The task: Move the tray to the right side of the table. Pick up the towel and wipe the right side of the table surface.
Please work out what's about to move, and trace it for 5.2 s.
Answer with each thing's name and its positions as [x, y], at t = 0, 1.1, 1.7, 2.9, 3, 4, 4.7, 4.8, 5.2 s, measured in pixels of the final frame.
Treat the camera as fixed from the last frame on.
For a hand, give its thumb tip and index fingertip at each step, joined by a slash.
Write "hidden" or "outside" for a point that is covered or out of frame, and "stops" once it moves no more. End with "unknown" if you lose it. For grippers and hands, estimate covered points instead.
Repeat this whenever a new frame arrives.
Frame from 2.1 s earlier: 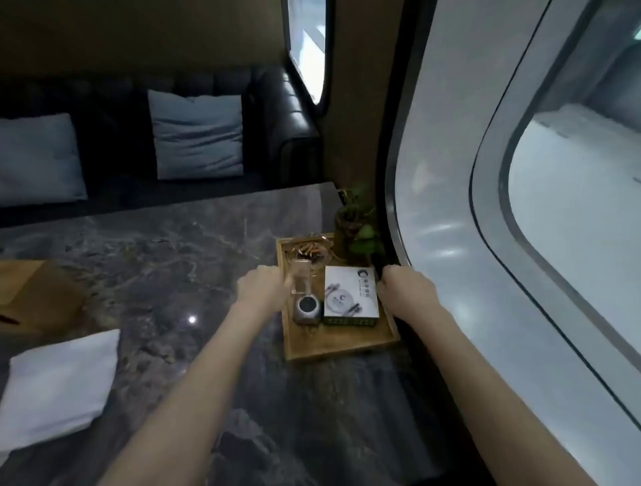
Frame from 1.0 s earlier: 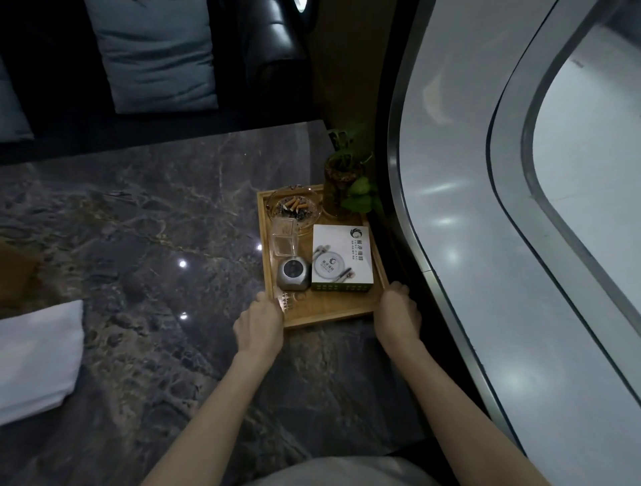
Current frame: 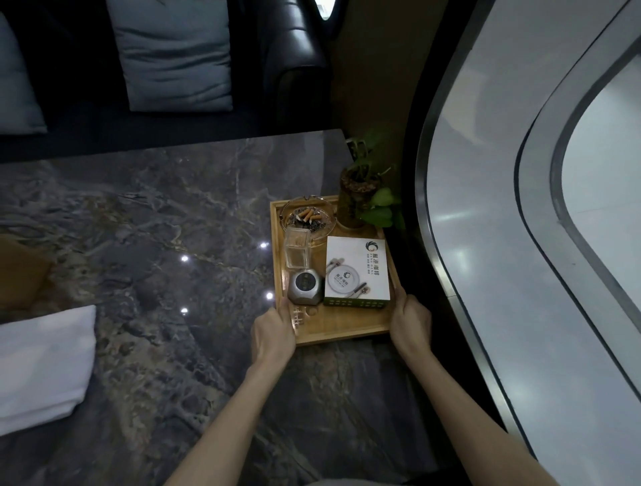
wooden tray with plant, ashtray and small items: [334, 269] [182, 289] [174, 309] [171, 315] stops
white folded towel: [36, 368] [36, 368] [36, 368] [36, 368] [36, 368] [39, 371] [63, 351] [101, 342] [263, 323]
left hand: [281, 293]/[287, 321] [104, 334]/[125, 355] [95, 356]/[114, 383] [87, 366]/[81, 396] [56, 364]/[40, 404] [5, 398]/[3, 395] outside/[33, 305] [34, 296]/[55, 302] [225, 279]/[241, 288]
right hand: [403, 285]/[396, 308] [260, 304]/[260, 322] [244, 333]/[236, 356] [221, 328]/[235, 352] [187, 310]/[203, 337] [41, 364]/[48, 336] [92, 328]/[91, 329] [126, 320]/[110, 329] [290, 298]/[255, 294]

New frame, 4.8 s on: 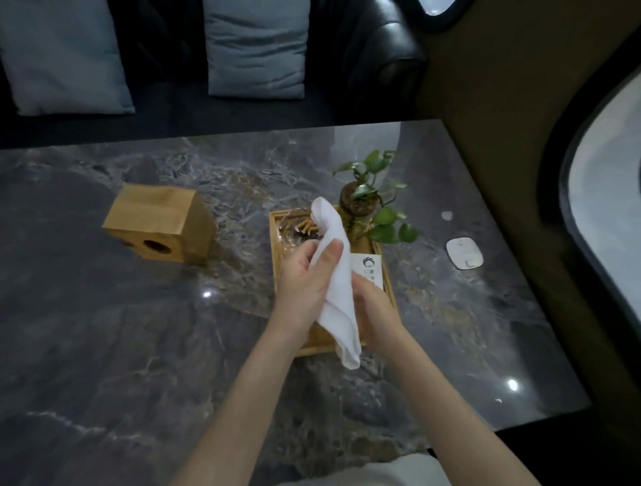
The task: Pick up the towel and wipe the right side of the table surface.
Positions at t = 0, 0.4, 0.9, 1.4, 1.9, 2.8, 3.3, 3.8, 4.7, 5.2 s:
white folded towel: [338, 284] [450, 277] [495, 243] [495, 161] [446, 205] [433, 189] [458, 205] [451, 202] [480, 195] [500, 209]
left hand: [341, 236]/[347, 243] [435, 237]/[448, 245] [453, 238]/[459, 254] [432, 232]/[407, 215] [429, 233]/[402, 218] [429, 232]/[403, 214] [433, 230]/[404, 213] [433, 232]/[404, 215] [442, 212]/[425, 212] [465, 185]/[489, 198]
right hand: [343, 269]/[329, 276] [475, 257]/[431, 255] [537, 212]/[499, 217] [491, 158]/[475, 179] [425, 215]/[433, 191] [413, 204]/[418, 179] [444, 223]/[443, 200] [430, 231]/[428, 215] [499, 178]/[482, 191] [540, 162]/[516, 165]

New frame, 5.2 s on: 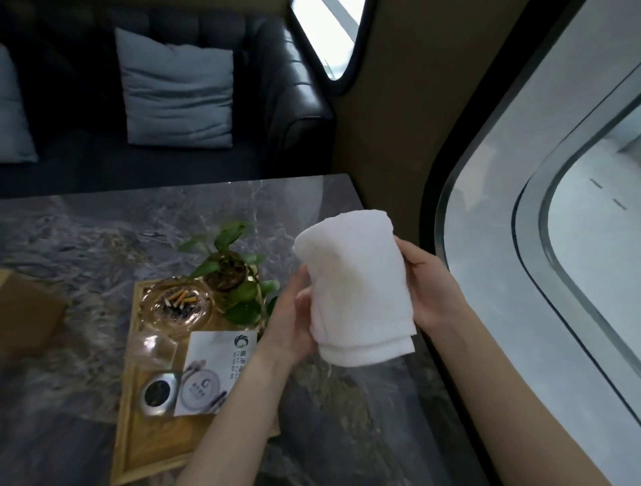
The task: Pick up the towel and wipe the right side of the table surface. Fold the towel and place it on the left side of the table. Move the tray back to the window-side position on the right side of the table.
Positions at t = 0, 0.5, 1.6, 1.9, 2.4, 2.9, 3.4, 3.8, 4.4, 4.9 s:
wooden tray with plant, ashtray and small items: [195, 369] [195, 369] [195, 369] [195, 369] [195, 369] [199, 359] [207, 354] [206, 354] [209, 359] [234, 342]
white folded towel: [358, 287] [176, 355] [70, 404] [63, 406] [56, 409] [51, 412] stops
left hand: [314, 264]/[348, 273] [90, 373]/[132, 334] outside outside [16, 482]/[5, 443] [115, 418]/[105, 444] [127, 428]/[120, 443] [118, 428]/[117, 433] [118, 399]/[139, 411] [160, 380]/[177, 400]
right hand: [386, 239]/[364, 242] [230, 310]/[178, 336] [81, 403]/[102, 383] [87, 437]/[95, 403] outside/[71, 428] [261, 385]/[270, 368] [270, 404]/[273, 394] [269, 399]/[271, 392] [273, 366]/[270, 390] [302, 336]/[300, 363]

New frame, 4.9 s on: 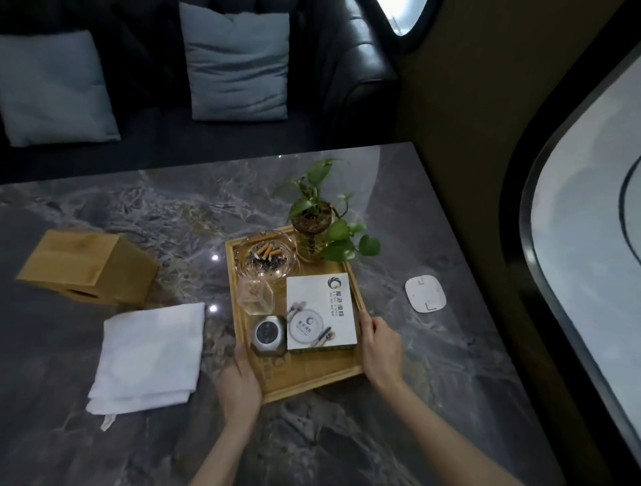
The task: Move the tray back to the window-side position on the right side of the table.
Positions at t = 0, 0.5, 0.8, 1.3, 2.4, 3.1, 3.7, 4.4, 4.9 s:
wooden tray with plant, ashtray and small items: [297, 310] [368, 280] [401, 290] [413, 300] [411, 300] [418, 301] [422, 288] [420, 267] [416, 258]
left hand: [238, 339]/[251, 358] [318, 304]/[327, 319] [354, 308]/[365, 327] [368, 320]/[378, 339] [377, 333]/[363, 347] [413, 392]/[374, 352] [411, 372]/[370, 334] [406, 340]/[372, 310] [395, 324]/[367, 296]
right hand: [364, 308]/[362, 334] [445, 285]/[436, 307] [477, 299]/[463, 317] [490, 312]/[475, 327] [491, 335]/[488, 335] [471, 394]/[487, 360] [474, 376]/[490, 340] [466, 346]/[486, 312] [464, 336]/[482, 303]

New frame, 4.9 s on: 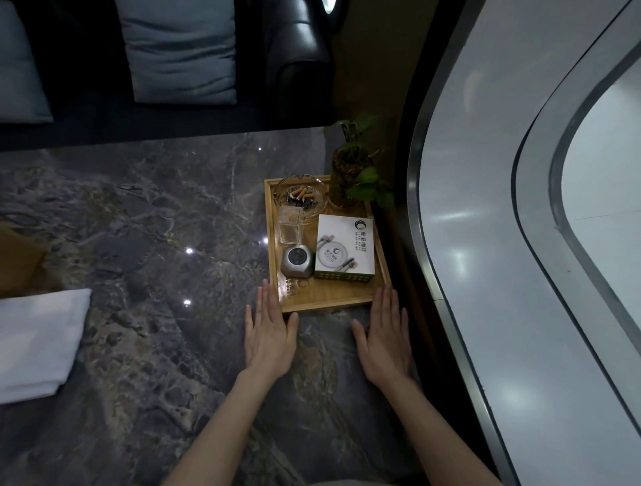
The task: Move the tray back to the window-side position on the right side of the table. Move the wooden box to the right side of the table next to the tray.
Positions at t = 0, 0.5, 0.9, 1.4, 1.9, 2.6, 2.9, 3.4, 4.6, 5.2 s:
left hand: [291, 309]/[265, 281] [292, 303]/[266, 273] [290, 301]/[267, 271] [291, 302]/[268, 270] [295, 301]/[273, 272] [298, 301]/[277, 273] [299, 301]/[278, 273] [299, 302]/[280, 273] outside outside
right hand: [357, 319]/[382, 286] [357, 314]/[381, 281] [364, 314]/[377, 281] [361, 316]/[377, 284] [364, 306]/[383, 277] [365, 304]/[387, 274] [365, 304]/[388, 275] [357, 306]/[386, 279] outside/[3, 207] outside

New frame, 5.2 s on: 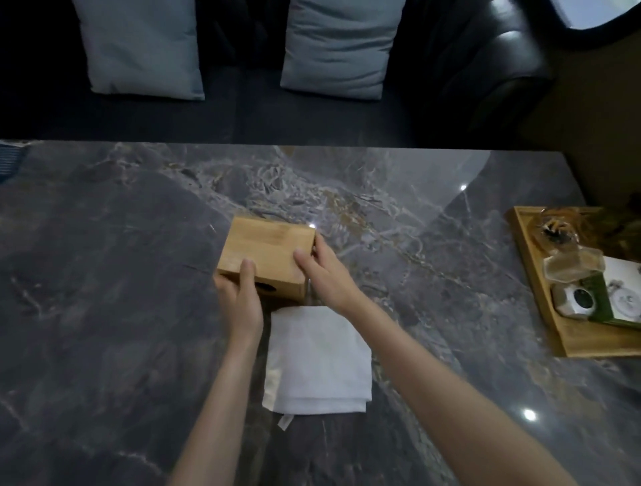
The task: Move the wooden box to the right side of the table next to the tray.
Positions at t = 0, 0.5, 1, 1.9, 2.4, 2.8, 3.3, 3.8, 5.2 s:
wooden tissue box: [266, 258] [301, 234] [441, 223] [610, 388] [600, 413] [605, 413] [601, 410] [581, 401] [588, 403]
left hand: [245, 259]/[222, 251] [285, 236]/[258, 242] [502, 247]/[460, 240] outside outside/[640, 430] outside/[625, 403] outside outside outside/[614, 408]
right hand: [293, 246]/[298, 229] [338, 221]/[331, 210] [580, 232]/[541, 216] outside outside outside outside outside outside

